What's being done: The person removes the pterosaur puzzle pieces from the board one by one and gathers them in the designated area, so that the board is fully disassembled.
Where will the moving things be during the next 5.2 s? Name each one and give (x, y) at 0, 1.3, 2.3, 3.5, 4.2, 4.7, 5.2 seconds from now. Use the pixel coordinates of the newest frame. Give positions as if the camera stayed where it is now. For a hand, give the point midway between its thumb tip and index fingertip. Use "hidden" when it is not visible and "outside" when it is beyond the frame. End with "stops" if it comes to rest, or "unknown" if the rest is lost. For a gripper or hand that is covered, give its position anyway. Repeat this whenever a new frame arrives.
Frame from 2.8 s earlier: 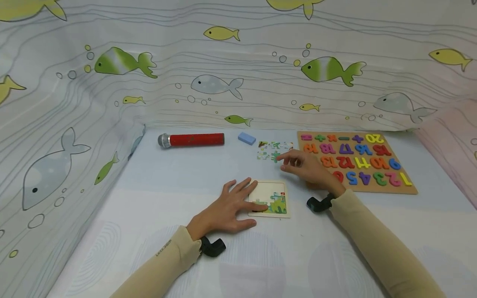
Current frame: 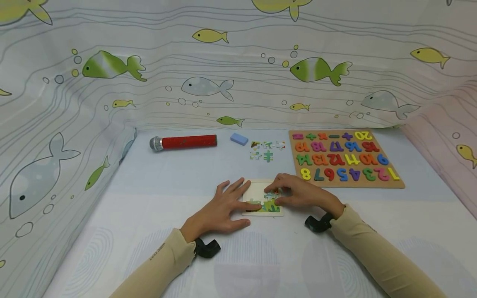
pale jigsaw piece with red and green marks: (271, 195) (270, 192) (280, 166) (281, 157) stops
right hand: (265, 199) (265, 192) (276, 168) (276, 160) (276, 158) (277, 157) (283, 154)

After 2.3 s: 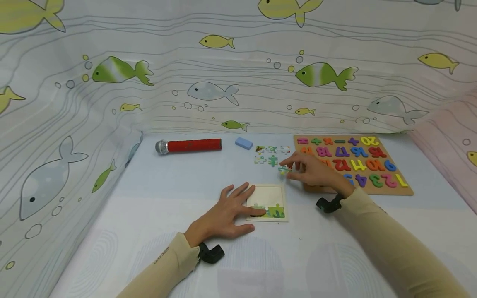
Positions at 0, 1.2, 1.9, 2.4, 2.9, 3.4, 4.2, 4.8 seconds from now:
pale jigsaw piece with red and green marks: (285, 171) (286, 162) stops
right hand: (280, 172) (281, 164) (281, 162) (281, 162) (288, 158) (273, 177) (256, 207) (254, 209)

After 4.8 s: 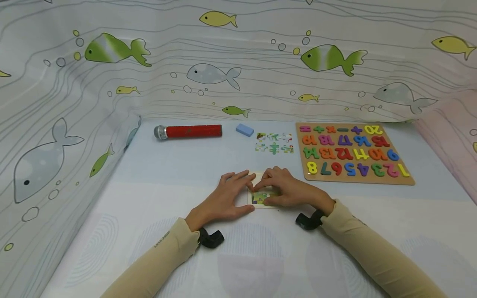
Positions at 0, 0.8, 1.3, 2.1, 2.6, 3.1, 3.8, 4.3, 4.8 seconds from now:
green corner jigsaw piece with dark patch: (256, 199) (257, 198) (257, 198) (257, 198) (257, 198) (258, 196) (265, 182) (264, 167) (260, 159)
right hand: (254, 198) (255, 197) (255, 197) (255, 196) (254, 193) (254, 189) (263, 175) (261, 161) (258, 155)

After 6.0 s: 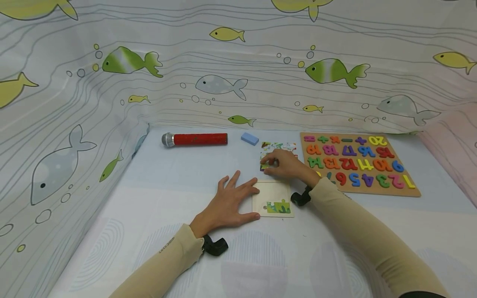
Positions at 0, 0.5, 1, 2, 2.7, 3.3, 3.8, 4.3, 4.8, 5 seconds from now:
right hand: (258, 168) (258, 166) (269, 179) (269, 206) (268, 205) (269, 206) (269, 205) stops

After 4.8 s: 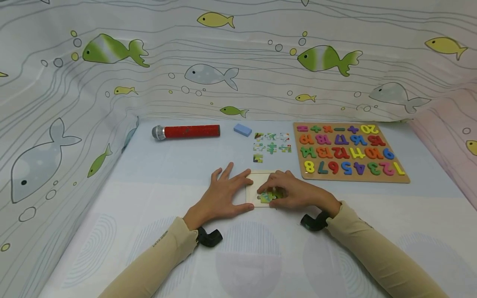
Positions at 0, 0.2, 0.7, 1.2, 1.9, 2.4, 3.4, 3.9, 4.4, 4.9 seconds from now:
green edge jigsaw piece with blue patch: (266, 197) (265, 196) (267, 189) (270, 182) (273, 165) (272, 161) stops
right hand: (259, 201) (259, 199) (259, 191) (263, 183) (268, 165) (267, 162) (265, 161) (267, 157) (274, 179) (271, 198)

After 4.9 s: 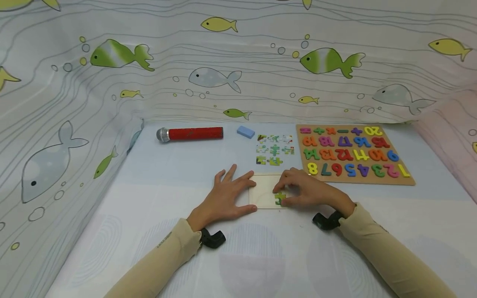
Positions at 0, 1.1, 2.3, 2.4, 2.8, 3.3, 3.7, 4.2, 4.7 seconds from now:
green corner jigsaw piece with plant: (280, 199) (281, 198) (281, 192) (281, 191) (283, 180) (291, 162) stops
right hand: (273, 200) (274, 204) (273, 196) (273, 194) (276, 182) (285, 164) stops

